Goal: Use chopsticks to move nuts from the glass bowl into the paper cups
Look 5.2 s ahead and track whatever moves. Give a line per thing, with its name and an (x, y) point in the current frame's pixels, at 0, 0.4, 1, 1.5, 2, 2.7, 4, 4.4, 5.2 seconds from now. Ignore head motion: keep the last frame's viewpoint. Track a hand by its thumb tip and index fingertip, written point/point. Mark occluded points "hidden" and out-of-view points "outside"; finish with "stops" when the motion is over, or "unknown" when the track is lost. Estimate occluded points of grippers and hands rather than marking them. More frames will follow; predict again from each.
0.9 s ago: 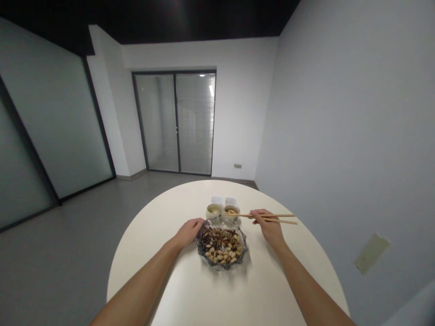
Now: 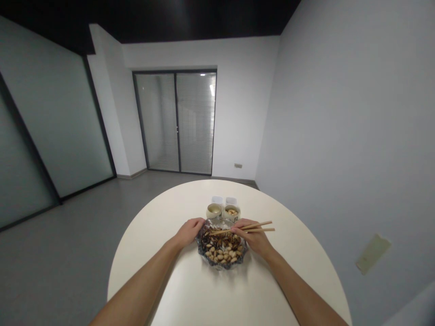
pair of wooden chopsticks: (243, 229) (243, 229) (248, 225) (257, 213) (258, 204) (258, 206) (240, 222) (240, 226) (239, 229)
small dark nut: hidden hidden hidden (222, 212) (229, 202) hidden hidden hidden hidden
right hand: (232, 228)/(232, 231) (232, 227)/(231, 227) (236, 222)/(235, 222) (245, 210)/(243, 209) (248, 199)/(247, 199) (248, 201)/(247, 201) (230, 222)/(229, 222) (227, 228)/(226, 228) (228, 224)/(225, 232)

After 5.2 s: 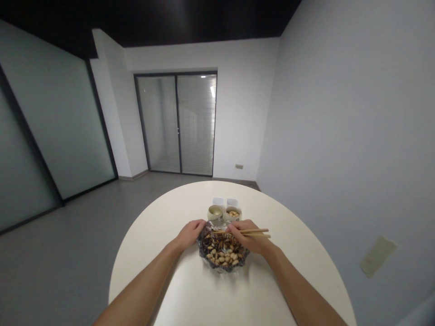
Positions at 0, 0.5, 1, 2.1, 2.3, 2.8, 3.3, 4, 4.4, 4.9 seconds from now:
pair of wooden chopsticks: (241, 232) (248, 230) (260, 219) (258, 217) (259, 218) (254, 223) (248, 226) (247, 227) (251, 223) (263, 217)
right hand: (230, 226)/(227, 235) (233, 221)/(230, 231) (251, 207)/(243, 212) (251, 207)/(245, 211) (251, 207)/(246, 211) (241, 214)/(236, 226) (235, 220)/(232, 231) (235, 220)/(232, 232) (239, 215)/(235, 228) (253, 205)/(245, 212)

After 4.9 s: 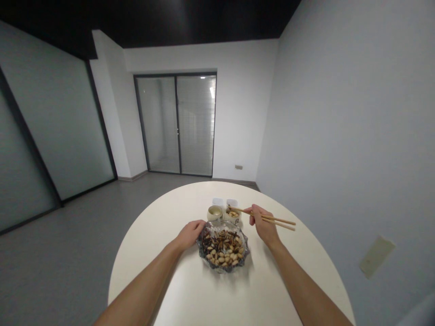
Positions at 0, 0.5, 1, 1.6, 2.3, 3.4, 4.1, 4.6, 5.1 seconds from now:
pair of wooden chopsticks: (262, 217) (262, 217) (258, 217) (259, 217) (246, 228) (242, 230) (249, 221) stops
right hand: (252, 205)/(244, 213) (253, 205)/(246, 211) (251, 207)/(244, 211) (250, 207)/(244, 211) (237, 216)/(233, 237) (234, 221)/(231, 239) (240, 211)/(234, 225) (241, 209)/(233, 217) (237, 211)/(230, 219)

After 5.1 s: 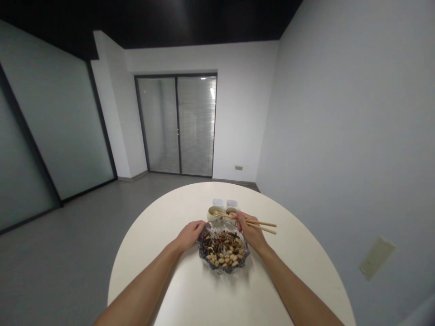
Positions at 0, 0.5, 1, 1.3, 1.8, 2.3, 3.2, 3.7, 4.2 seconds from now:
pair of wooden chopsticks: (247, 222) (247, 222) (249, 220) (250, 227) (250, 228) (248, 228) (256, 219) (250, 220) (247, 221)
right hand: (238, 212)/(230, 219) (238, 212)/(231, 220) (241, 211)/(233, 222) (241, 214)/(238, 235) (240, 217)/(239, 239) (239, 220)/(237, 240) (248, 208)/(241, 222) (242, 210)/(234, 219) (239, 212)/(231, 220)

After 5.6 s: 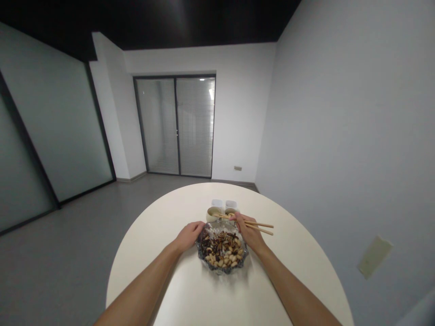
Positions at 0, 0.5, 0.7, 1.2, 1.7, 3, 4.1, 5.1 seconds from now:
pair of wooden chopsticks: (245, 223) (246, 224) (241, 231) (236, 234) (238, 233) (240, 230) (250, 219) (246, 221)
right hand: (237, 213)/(229, 221) (240, 212)/(234, 231) (237, 216)/(232, 238) (231, 221)/(227, 242) (233, 219)/(229, 240) (233, 219)/(230, 238) (243, 208)/(235, 219) (238, 211)/(230, 219)

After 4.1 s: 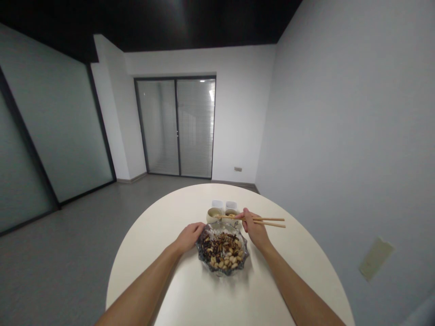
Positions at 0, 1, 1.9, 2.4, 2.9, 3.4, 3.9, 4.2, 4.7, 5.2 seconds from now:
pair of wooden chopsticks: (251, 220) (246, 221) (245, 226) (239, 232) (240, 230) (247, 225) (257, 217) (262, 215) stops
right hand: (243, 208)/(236, 219) (238, 212)/(231, 219) (239, 215)/(233, 233) (232, 221)/(229, 239) (234, 219)/(230, 237) (241, 214)/(234, 229) (252, 206)/(243, 217) (256, 204)/(247, 213) (257, 204)/(248, 213) (254, 206)/(248, 215)

